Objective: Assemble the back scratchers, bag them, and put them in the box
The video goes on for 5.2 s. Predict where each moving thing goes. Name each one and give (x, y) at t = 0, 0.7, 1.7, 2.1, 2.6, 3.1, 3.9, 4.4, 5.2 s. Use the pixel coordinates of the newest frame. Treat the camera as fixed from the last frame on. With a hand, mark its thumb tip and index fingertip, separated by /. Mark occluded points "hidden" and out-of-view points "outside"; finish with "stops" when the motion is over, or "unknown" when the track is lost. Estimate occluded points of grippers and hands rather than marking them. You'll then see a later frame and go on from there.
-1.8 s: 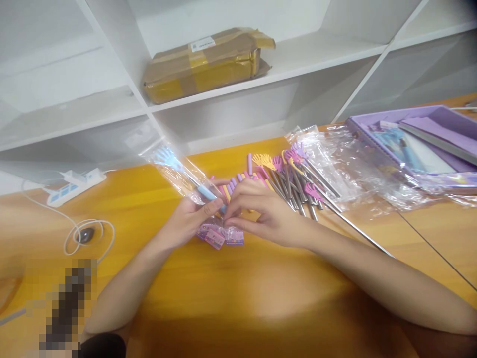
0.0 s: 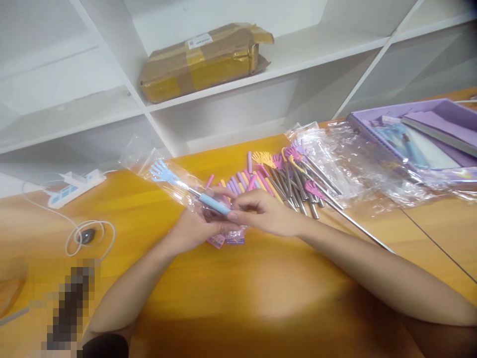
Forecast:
blue back scratcher: (192, 191) (224, 253) (250, 261) (241, 281) (235, 293) (234, 296) (232, 294) (233, 304) (234, 307)
clear plastic bag: (181, 182) (214, 240) (248, 247) (239, 275) (234, 285) (234, 288) (230, 284) (230, 292) (230, 295)
purple label card: (235, 237) (235, 237) (235, 237) (235, 237) (235, 237) (236, 234) (245, 231) (229, 274) (218, 235)
left hand: (240, 229)/(232, 202) (245, 296)/(244, 272) (250, 294)/(242, 310) (226, 248)/(225, 241) (218, 242)/(221, 230) (217, 241)/(220, 232) (211, 231)/(212, 234) (205, 226)/(209, 231) (206, 225)/(204, 232)
right hand: (227, 218)/(240, 227) (245, 287)/(250, 298) (247, 259)/(251, 267) (233, 270)/(243, 273) (243, 271)/(248, 270) (238, 242)/(238, 227) (244, 232)/(244, 236) (228, 278)/(226, 280) (227, 228)/(222, 224)

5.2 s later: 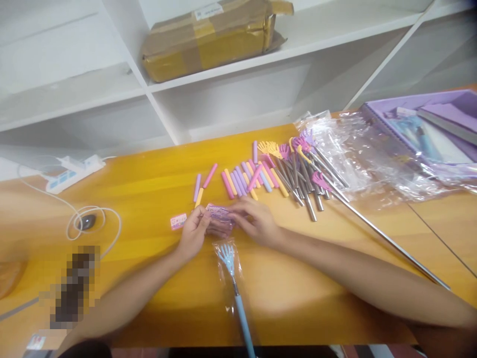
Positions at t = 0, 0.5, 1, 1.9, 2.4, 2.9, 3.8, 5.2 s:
blue back scratcher: (236, 292) (238, 292) (238, 291) (237, 291) (237, 294) (237, 295) (235, 294) (230, 277)
clear plastic bag: (233, 280) (234, 280) (234, 280) (234, 281) (234, 283) (234, 284) (233, 283) (229, 270)
purple label card: (222, 223) (222, 222) (223, 224) (221, 229) (220, 235) (221, 235) (222, 235) (222, 216)
left hand: (210, 213)/(207, 221) (212, 215)/(209, 222) (212, 213)/(210, 222) (212, 213)/(208, 225) (212, 216)/(208, 225) (211, 216)/(207, 225) (212, 216)/(207, 225) (224, 223)/(221, 214)
right hand: (231, 216)/(226, 212) (229, 218)/(229, 217) (231, 218)/(231, 216) (228, 227)/(222, 223) (227, 231)/(228, 229) (228, 234)/(225, 227) (230, 223)/(231, 214) (235, 224)/(229, 223)

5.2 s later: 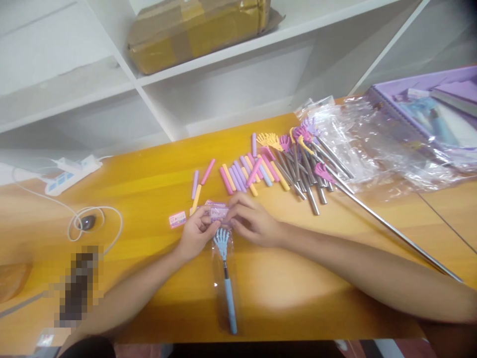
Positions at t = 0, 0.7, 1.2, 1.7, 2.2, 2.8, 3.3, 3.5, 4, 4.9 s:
blue back scratcher: (227, 277) (239, 286) (229, 281) (228, 275) outside (453, 108) (450, 111) stops
clear plastic bag: (226, 271) (237, 279) (228, 272) (224, 265) outside (451, 104) (448, 108) stops
purple label card: (219, 214) (230, 222) (222, 218) (210, 214) outside hidden hidden hidden hidden hidden
yellow-claw telescopic back scratcher: hidden hidden hidden hidden hidden hidden (310, 156) (311, 156) (307, 156) (346, 148)
left hand: (222, 221)/(219, 211) (228, 234)/(230, 222) (223, 224)/(223, 218) (209, 216)/(212, 213) (221, 227)/(231, 232) (222, 244)/(232, 251) (221, 244)/(231, 252) (221, 244)/(230, 251) (220, 245)/(229, 253) (192, 203)/(191, 188)
right hand: (233, 222)/(227, 221) (221, 227)/(222, 207) (229, 222)/(212, 208) unknown

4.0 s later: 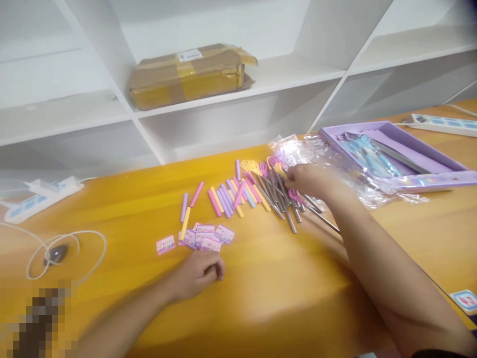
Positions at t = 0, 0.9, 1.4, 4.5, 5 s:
yellow-claw telescopic back scratcher: (283, 182) (308, 182) (317, 129) (263, 192) (250, 201)
yellow handle grip: (185, 224) (185, 221) (175, 194) (141, 237) (157, 239)
left hand: (211, 270)/(220, 279) (183, 226)/(182, 211) (165, 201)/(183, 193) (177, 232)/(152, 228) (191, 238)/(170, 234)
right hand: (291, 181)/(295, 184) (310, 174)/(321, 181) (345, 106)/(350, 100) unknown

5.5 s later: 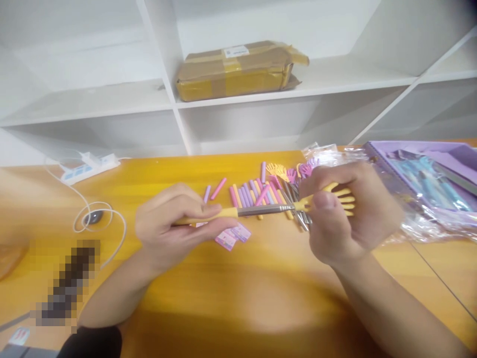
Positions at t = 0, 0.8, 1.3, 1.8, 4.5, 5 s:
yellow-claw telescopic back scratcher: (283, 208) (245, 191) (238, 195) (240, 201) (263, 191) (244, 206)
yellow handle grip: (206, 216) (184, 195) (197, 207) (199, 210) (184, 198) (190, 209)
left hand: (236, 223)/(213, 218) (212, 195)/(202, 193) (218, 210)/(218, 204) (224, 214)/(220, 207) (195, 199)/(203, 196) (232, 209)/(232, 205)
right hand: (310, 193)/(310, 196) (265, 205)/(267, 183) (266, 196)/(258, 197) (265, 195)/(260, 200) (291, 200)/(284, 207) (261, 204)/(259, 208)

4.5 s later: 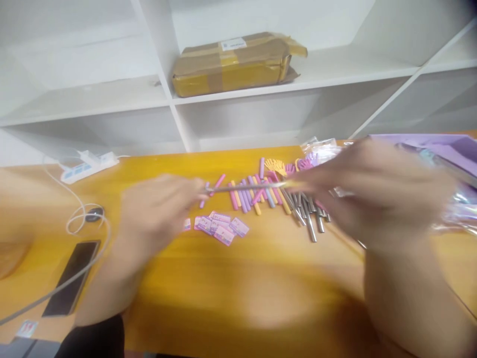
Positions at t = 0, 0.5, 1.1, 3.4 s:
yellow-claw telescopic back scratcher: (257, 186) (239, 202) (235, 207) (289, 123)
yellow handle grip: (179, 195) (186, 205) (176, 212) (96, 143)
left hand: (191, 195)/(198, 193) (227, 205)/(227, 201) (220, 209)/(226, 204) (132, 145)/(120, 137)
right hand: (284, 194)/(277, 202) (255, 199)/(254, 203) (250, 203)/(243, 203) unknown

